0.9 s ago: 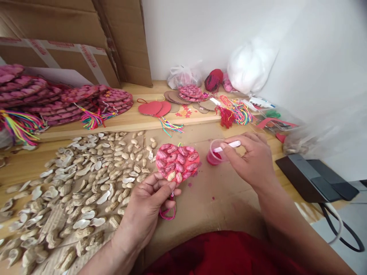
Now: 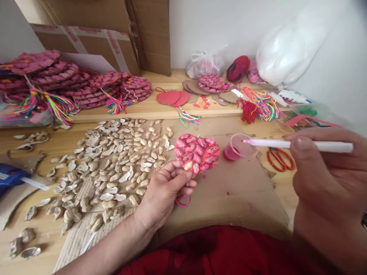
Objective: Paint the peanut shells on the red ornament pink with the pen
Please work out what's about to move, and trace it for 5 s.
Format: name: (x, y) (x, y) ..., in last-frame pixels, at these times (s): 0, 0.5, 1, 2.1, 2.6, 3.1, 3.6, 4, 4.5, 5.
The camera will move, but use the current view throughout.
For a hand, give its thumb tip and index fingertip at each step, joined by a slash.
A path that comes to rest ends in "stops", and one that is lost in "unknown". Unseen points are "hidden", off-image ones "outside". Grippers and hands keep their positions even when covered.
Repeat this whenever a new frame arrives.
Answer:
white pen with pink tip: (298, 145) (238, 168) (236, 170) (234, 169) (231, 172) (230, 176) (231, 172) (229, 174) (230, 178) (227, 174)
left hand: (196, 171)/(190, 169) (197, 173)/(190, 172) (196, 173)/(188, 173) (195, 172)/(187, 171) (194, 171)/(186, 169) (192, 171)/(183, 168) (194, 172)/(186, 168) (192, 171)/(185, 167) (193, 171)/(182, 167) (194, 171)/(186, 167)
right hand: (289, 141)/(289, 138) (234, 171)/(231, 167) (231, 174)/(229, 171) (230, 173)/(230, 169) (227, 175)/(226, 170) (225, 179)/(225, 175) (226, 175)/(225, 171) (226, 178)/(225, 174) (225, 181)/(223, 177) (223, 178)/(221, 171)

